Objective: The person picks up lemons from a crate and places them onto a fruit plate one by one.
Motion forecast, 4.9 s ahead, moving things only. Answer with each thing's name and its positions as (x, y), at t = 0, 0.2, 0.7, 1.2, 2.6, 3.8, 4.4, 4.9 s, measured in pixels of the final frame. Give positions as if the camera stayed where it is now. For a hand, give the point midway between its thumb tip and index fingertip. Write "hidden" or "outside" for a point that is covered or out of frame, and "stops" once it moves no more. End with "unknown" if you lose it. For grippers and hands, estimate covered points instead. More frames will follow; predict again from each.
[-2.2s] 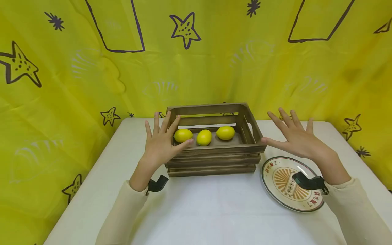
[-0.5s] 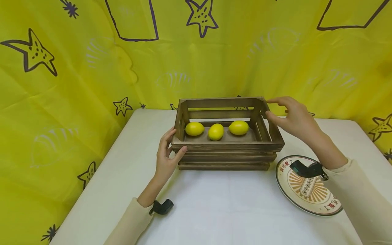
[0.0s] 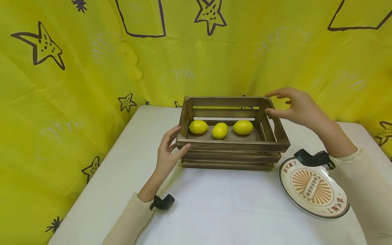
right hand: (271, 104) (268, 103) (262, 96) (255, 93) (226, 107) (220, 126) (222, 132) (222, 134)

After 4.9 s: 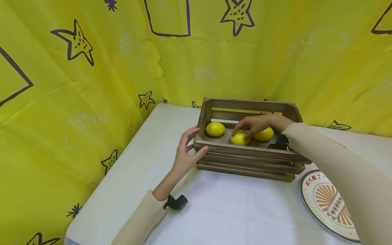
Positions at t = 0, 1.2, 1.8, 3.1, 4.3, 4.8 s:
yellow lemon: (240, 138) (244, 142) (243, 139) (243, 128) (286, 128) (313, 137)
right hand: (241, 139) (243, 144) (241, 141) (241, 128) (285, 128) (313, 137)

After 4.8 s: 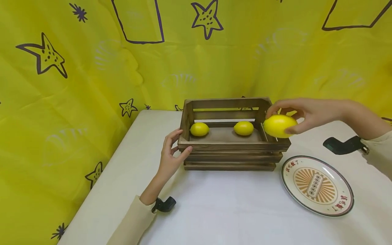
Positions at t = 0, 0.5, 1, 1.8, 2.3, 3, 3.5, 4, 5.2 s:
yellow lemon: (280, 126) (302, 134) (312, 148) (307, 167) (300, 173) stops
right hand: (281, 126) (303, 135) (313, 148) (308, 169) (301, 174) (301, 165) (301, 149) (297, 134) (261, 122)

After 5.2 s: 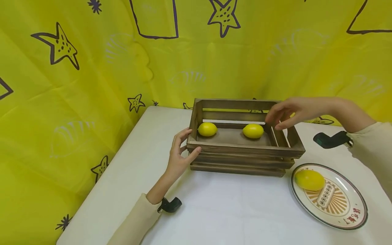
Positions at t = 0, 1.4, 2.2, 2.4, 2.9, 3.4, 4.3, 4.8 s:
yellow lemon: (207, 129) (207, 129) (207, 129) (207, 129) (208, 130) (209, 136) (216, 136) (214, 131)
right hand: (276, 126) (222, 110) (207, 119) (206, 125) (209, 129) (208, 135) (212, 139) (211, 132)

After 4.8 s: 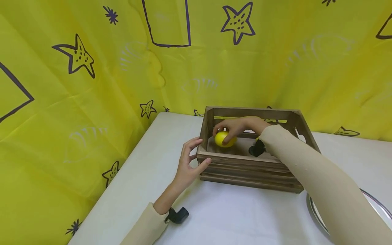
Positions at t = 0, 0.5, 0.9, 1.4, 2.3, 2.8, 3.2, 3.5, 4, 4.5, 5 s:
yellow lemon: (225, 139) (225, 136) (229, 134) (236, 132) (260, 136) (285, 143) (309, 148) (322, 148) (345, 158) (361, 169) (359, 182)
right hand: (222, 141) (222, 137) (225, 135) (232, 132) (255, 136) (277, 143) (300, 147) (315, 148) (337, 156) (354, 166) (353, 179)

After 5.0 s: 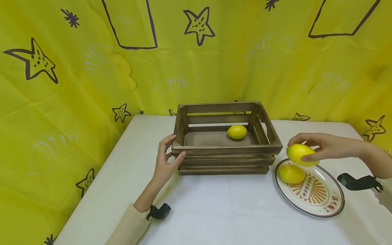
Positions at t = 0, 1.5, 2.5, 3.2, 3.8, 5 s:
yellow lemon: (303, 154) (300, 164) stops
right hand: (300, 154) (299, 160) (291, 140) (274, 117) (250, 123) (237, 132)

